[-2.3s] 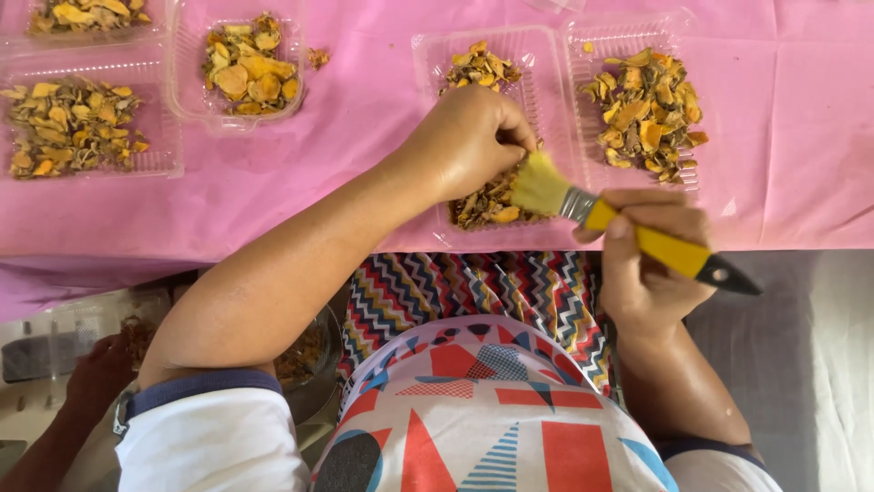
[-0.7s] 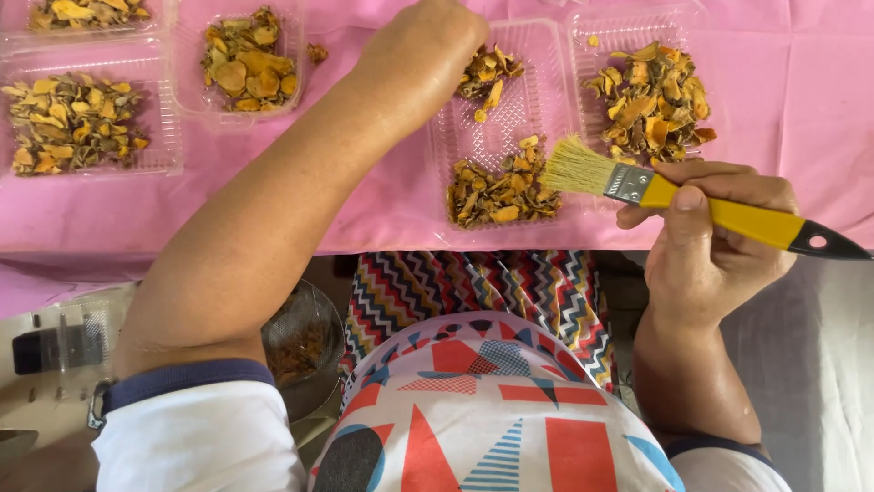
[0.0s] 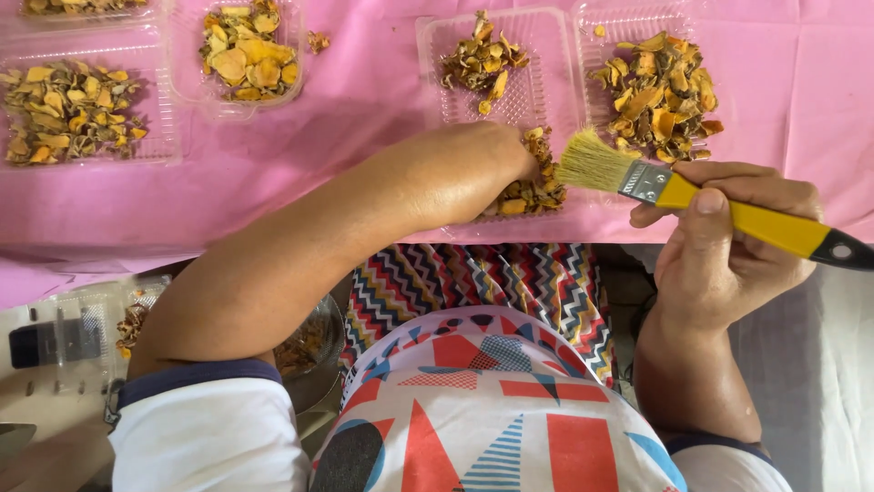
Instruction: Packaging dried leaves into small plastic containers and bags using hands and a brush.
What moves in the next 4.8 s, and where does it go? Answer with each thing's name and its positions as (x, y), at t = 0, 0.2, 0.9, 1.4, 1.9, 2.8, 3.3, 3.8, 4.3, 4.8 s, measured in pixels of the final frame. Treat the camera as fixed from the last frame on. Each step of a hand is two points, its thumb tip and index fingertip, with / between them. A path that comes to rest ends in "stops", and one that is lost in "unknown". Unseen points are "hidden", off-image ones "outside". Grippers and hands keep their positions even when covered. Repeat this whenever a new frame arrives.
yellow-handled paintbrush: (706, 205) (704, 206) (628, 232) (665, 217) (642, 205) (687, 213) (621, 212) (627, 199) (699, 204) (672, 204)
pinch of dried yellow slices: hidden hidden (530, 146) (529, 139) (516, 133) (480, 37) hidden hidden hidden hidden
left hand: (482, 199)/(510, 205) (495, 186)/(496, 196) (525, 158)/(537, 158) (522, 168)/(528, 168) (520, 148)/(537, 139) (431, 44)/(456, 46) (446, 46)/(459, 60) (468, 55)/(481, 65) (526, 118)/(498, 153) (511, 154)/(514, 169)
right hand: (711, 193)/(714, 184) (710, 192)/(711, 190) (620, 225)/(630, 217) (659, 211)/(668, 193) (636, 199)/(650, 188) (682, 199)/(684, 195) (607, 205)/(624, 199) (619, 192)/(634, 187) (699, 195)/(709, 194) (669, 193)/(685, 188)

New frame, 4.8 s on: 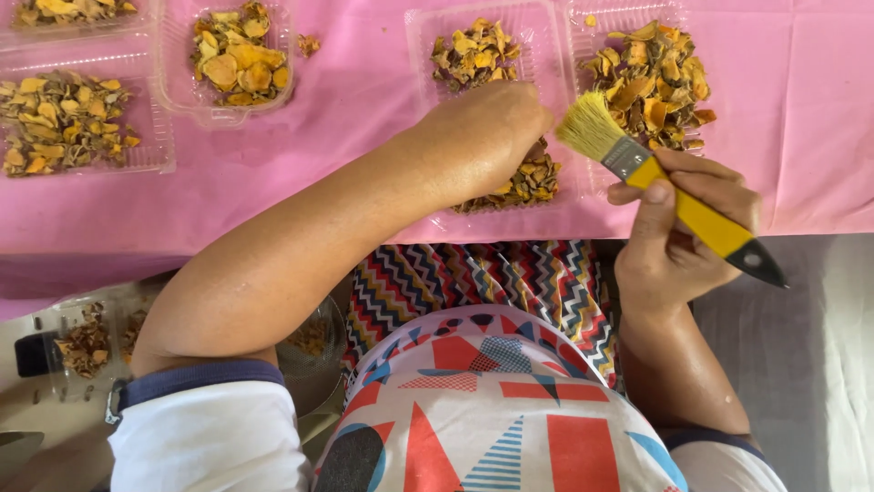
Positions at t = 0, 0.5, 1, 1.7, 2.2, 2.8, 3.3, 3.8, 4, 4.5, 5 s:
yellow-handled paintbrush: (666, 193) (652, 187) (645, 209) (657, 192) (667, 204) (657, 171) (618, 171) (623, 184) (624, 187) (650, 212) (668, 197)
pinch of dried yellow slices: hidden hidden (518, 136) (513, 114) (515, 18) hidden hidden hidden hidden hidden hidden
pinch of dried yellow slices: hidden hidden hidden hidden hidden hidden hidden hidden hidden (528, 137) (519, 91)
left hand: (505, 148)/(509, 163) (505, 176)/(510, 195) (516, 160)/(528, 148) (517, 148)/(524, 126) (503, 14)/(519, 46) (487, 120)/(516, 109) (529, 164)/(529, 176) (519, 181)/(522, 183) (509, 184)/(511, 185) (525, 151)/(539, 138) (518, 101)/(528, 97)
right hand: (662, 181)/(680, 176) (647, 179)/(669, 170) (639, 205)/(661, 193) (649, 188)/(666, 170) (661, 194)/(674, 184) (654, 179)/(676, 165) (606, 174)/(629, 167) (614, 174)/(631, 165) (613, 182)/(635, 171) (650, 217)/(680, 202) (666, 187)/(686, 176)

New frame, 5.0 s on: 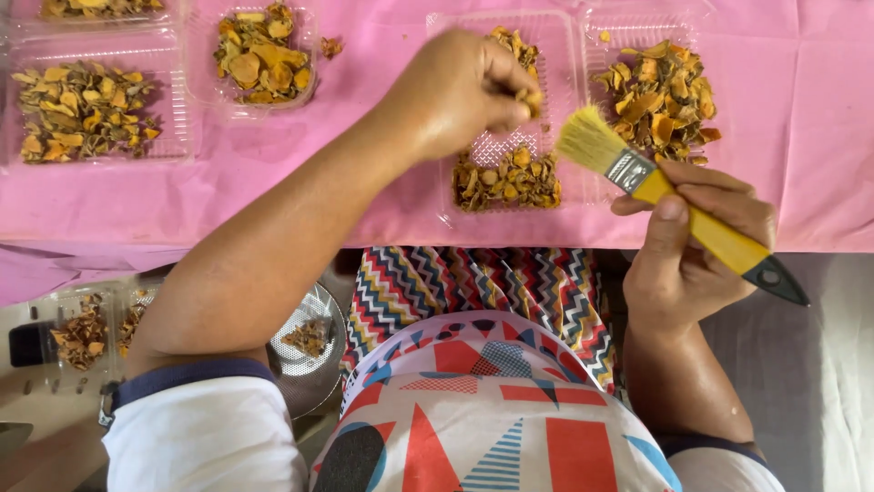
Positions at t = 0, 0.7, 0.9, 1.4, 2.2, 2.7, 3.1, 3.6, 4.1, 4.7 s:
yellow-handled paintbrush: (673, 208) (642, 202) (628, 193) (623, 195) (641, 209) (668, 188) (647, 217) (648, 212) (673, 202) (625, 187)
pinch of dried yellow slices: hidden hidden hidden hidden (518, 123) (532, 131) (525, 65) (536, 50) hidden hidden
left hand: (528, 111)/(538, 107) (477, 111)/(470, 146) (506, 190)/(502, 194) (494, 205)/(497, 190) (524, 138)/(529, 116) (532, 143)/(536, 127) (523, 72)/(523, 64) (498, 54)/(506, 27) (516, 72)/(502, 97) (521, 160)/(534, 147)
right hand: (672, 198)/(691, 188) (637, 197)/(654, 191) (623, 192)/(640, 183) (618, 195)/(637, 186) (638, 207)/(653, 197) (678, 188)/(685, 176) (645, 207)/(656, 199) (641, 203)/(660, 203) (676, 206)/(699, 195) (616, 195)/(637, 191)

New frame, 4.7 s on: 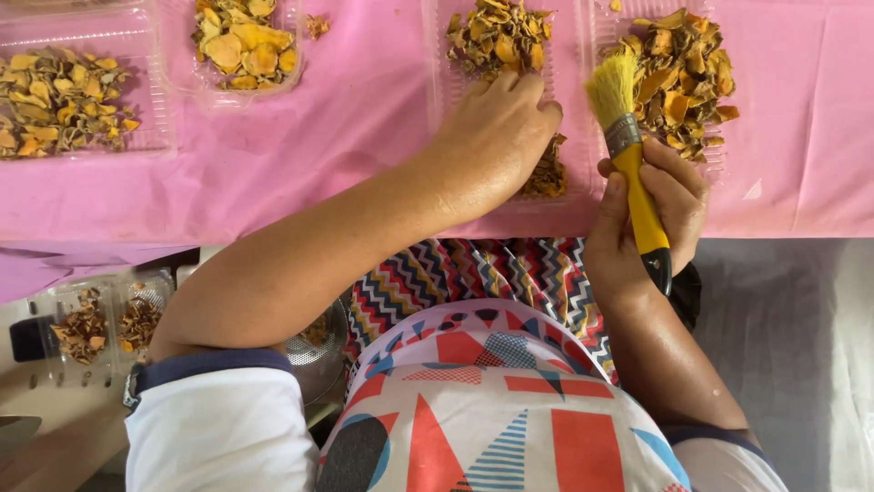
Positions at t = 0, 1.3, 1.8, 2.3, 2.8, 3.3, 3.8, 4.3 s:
yellow-handled paintbrush: (631, 171) (636, 174) (641, 178) (687, 193) (649, 238) (616, 219) (676, 225) (654, 216)
pinch of dried yellow slices: hidden hidden hidden hidden (532, 117) (526, 105) outside hidden
left hand: (520, 143)/(534, 128) (522, 175)/(509, 198) (471, 176)/(531, 190) (507, 157)/(535, 175) (539, 139)/(544, 125) (524, 137)/(548, 123) outside/(494, 2) (453, 29)/(479, 42)
right hand: (621, 180)/(645, 176) (623, 180)/(652, 178) (630, 184)/(655, 178) (679, 194)/(717, 190) (643, 237)/(645, 233) (616, 219)/(627, 215) (670, 222)/(689, 216) (646, 215)/(666, 205)

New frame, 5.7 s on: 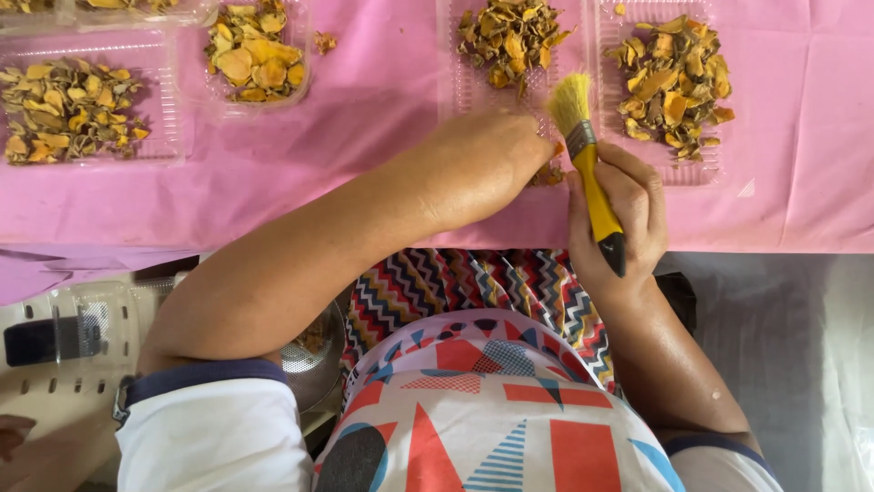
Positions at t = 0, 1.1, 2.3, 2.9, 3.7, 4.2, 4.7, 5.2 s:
yellow-handled paintbrush: (589, 171) (603, 178) (602, 177) (605, 179) (595, 221) (644, 221) (703, 197) (692, 209)
large dried orange slice: hidden hidden hidden hidden hidden (538, 112) (531, 37) (527, 42)
left hand: (517, 167)/(522, 164) (426, 151)/(517, 167) (486, 162)/(486, 144) (440, 156)/(516, 176) (519, 108)/(581, 74) (521, 93)/(562, 44) (522, 28)/(533, 41) (475, 81)/(499, 75)
right hand: (573, 168)/(593, 165) (591, 183)/(616, 175) (593, 181)/(616, 177) (595, 182)/(617, 178) (588, 226)/(604, 219) (634, 215)/(650, 216) (709, 194)/(721, 180) (682, 206)/(696, 195)

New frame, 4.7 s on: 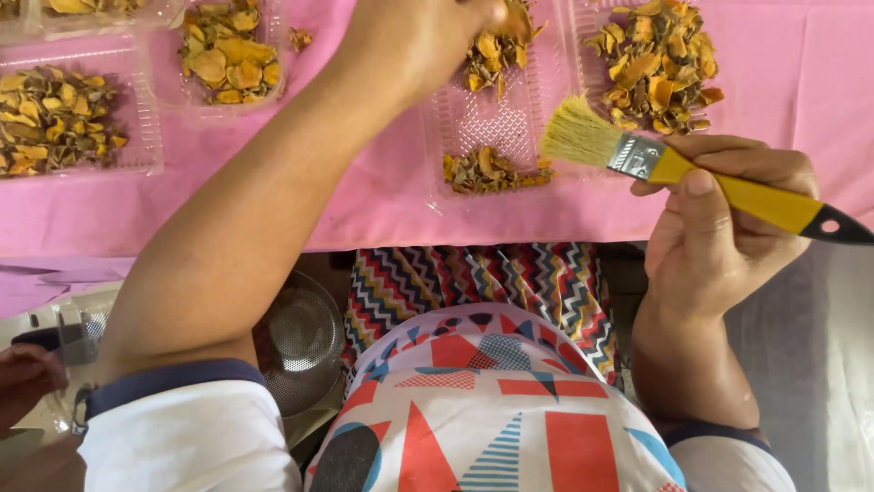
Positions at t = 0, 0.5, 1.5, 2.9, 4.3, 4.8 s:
yellow-handled paintbrush: (696, 178) (686, 191) (642, 185) (673, 161) (688, 150) (662, 177)
large dried orange slice: (512, 19) (509, 25) (502, 37) stops
pinch of dried yellow slices: hidden hidden hidden (504, 113) (509, 109) outside
left hand: (504, 11)/(516, 24) (458, 69)/(482, 62) (445, 168)/(455, 183) (511, 136)/(502, 115) (502, 121)/(500, 101) (462, 3)/(468, 0)
right hand: (702, 174)/(715, 160) (675, 188)/(689, 176) (635, 179)/(653, 177) (666, 154)/(682, 141) (686, 143)/(712, 134) (651, 172)/(666, 164)

